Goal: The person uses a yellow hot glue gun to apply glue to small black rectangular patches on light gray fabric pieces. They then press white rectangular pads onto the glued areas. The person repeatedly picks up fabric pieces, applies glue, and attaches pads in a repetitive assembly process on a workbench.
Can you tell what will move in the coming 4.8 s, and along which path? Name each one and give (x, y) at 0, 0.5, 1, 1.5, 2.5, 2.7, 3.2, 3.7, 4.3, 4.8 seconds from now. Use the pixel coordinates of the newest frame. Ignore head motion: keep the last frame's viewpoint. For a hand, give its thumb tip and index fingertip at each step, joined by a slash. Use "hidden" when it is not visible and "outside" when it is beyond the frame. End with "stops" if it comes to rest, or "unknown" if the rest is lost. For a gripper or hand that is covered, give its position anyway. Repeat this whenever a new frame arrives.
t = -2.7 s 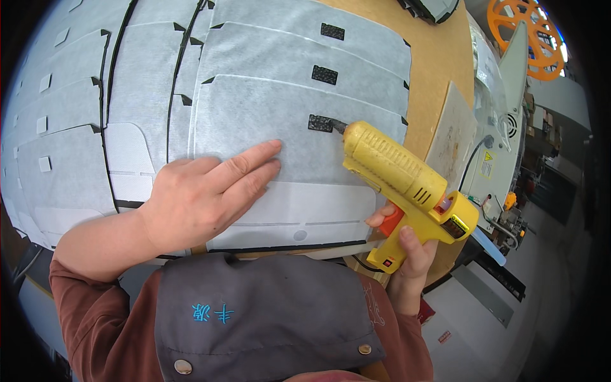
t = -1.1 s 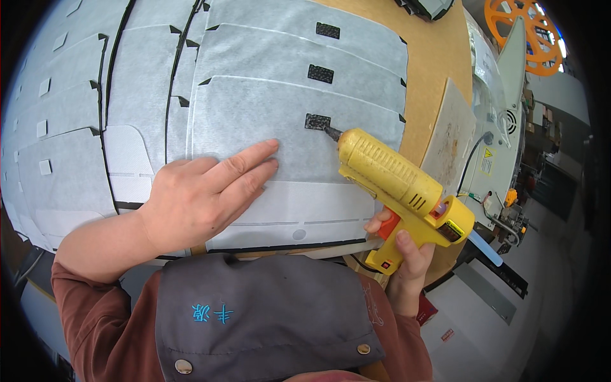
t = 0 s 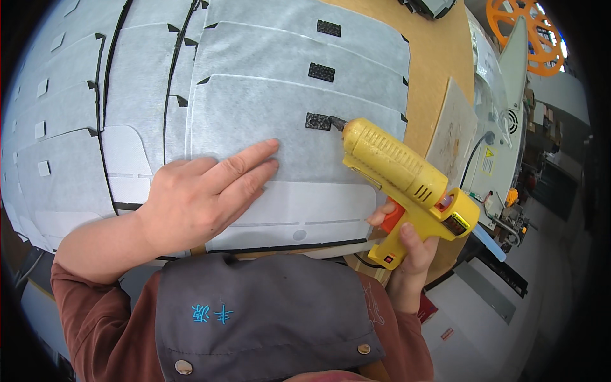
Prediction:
yellow hot glue gun: (410, 183) (410, 185) (405, 189) (405, 183) (409, 184) (407, 183) (400, 182) (458, 173) (451, 177) (456, 182)
white rectangular pad: hidden hidden hidden hidden hidden hidden hidden (250, 215) (280, 227) (303, 241)
white rectangular pad: hidden hidden hidden hidden hidden hidden hidden (230, 205) (259, 220) (287, 233)
right hand: (401, 227)/(400, 188) (402, 228)/(397, 192) (398, 232)/(395, 196) (399, 227)/(397, 186) (400, 228)/(397, 190) (400, 229)/(397, 191) (397, 226)/(393, 188) (462, 194)/(452, 176) (448, 199)/(443, 208) (315, 239)/(321, 231)

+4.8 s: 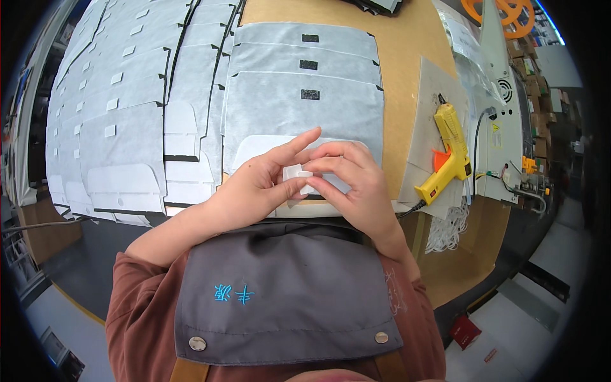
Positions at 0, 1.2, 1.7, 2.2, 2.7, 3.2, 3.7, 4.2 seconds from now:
white rectangular pad: (304, 180) (331, 133) (305, 93) (308, 93) stops
white rectangular pad: (290, 173) (290, 157) hidden hidden hidden hidden hidden hidden
left hand: (303, 183)/(316, 134) (284, 164)/(280, 165) (276, 99)/(281, 90) (289, 111)/(302, 96) (288, 112)/(303, 96) (288, 111)/(303, 95) (284, 113)/(305, 97) (280, 113)/(304, 100)
right hand: (314, 180)/(315, 166) (341, 137)/(344, 134) (312, 93)/(322, 101) (317, 96)/(329, 106) (333, 123)/(321, 96) (332, 123)/(319, 93) (329, 124)/(314, 97) (367, 121)/(371, 107)

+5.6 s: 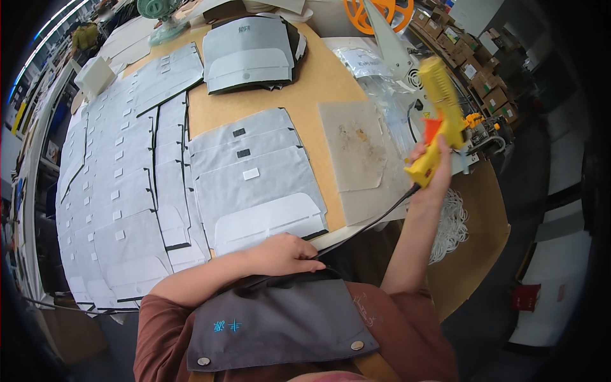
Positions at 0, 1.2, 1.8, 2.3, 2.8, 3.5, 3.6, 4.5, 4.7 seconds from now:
yellow hot glue gun: (445, 113) (296, 150) (295, 153) (298, 153) (301, 149) (305, 149) (305, 149) (301, 150) (299, 151)
left hand: (319, 267)/(307, 264) (216, 205)/(213, 174) unknown
right hand: (442, 135)/(429, 130) (305, 175)/(300, 157) (304, 176)/(298, 158) (306, 175)/(301, 159) (306, 171)/(304, 157) (310, 166)/(309, 158) (310, 166)/(309, 158) (306, 171)/(304, 159) (304, 171)/(302, 160)

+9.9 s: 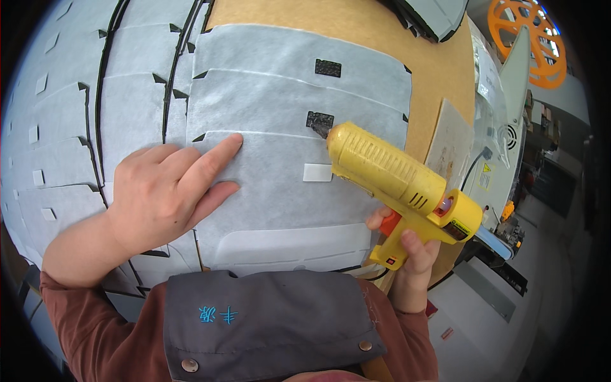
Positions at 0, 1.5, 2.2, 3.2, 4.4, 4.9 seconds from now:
yellow hot glue gun: (404, 187) (433, 174) (454, 176) (461, 197) stops
white rectangular pad: hidden hidden (239, 241) (325, 119) (317, 114) (316, 116)
left hand: (218, 187)/(235, 135) (215, 182)/(231, 133) (236, 242)/(243, 220) (286, 119)/(294, 98) (281, 134)/(313, 122) (277, 131)/(306, 119)
right hand: (402, 236)/(399, 186) (444, 209)/(414, 180) (456, 196)/(442, 195) (337, 127)/(343, 135) (327, 156)/(329, 128) (323, 161)/(328, 123)

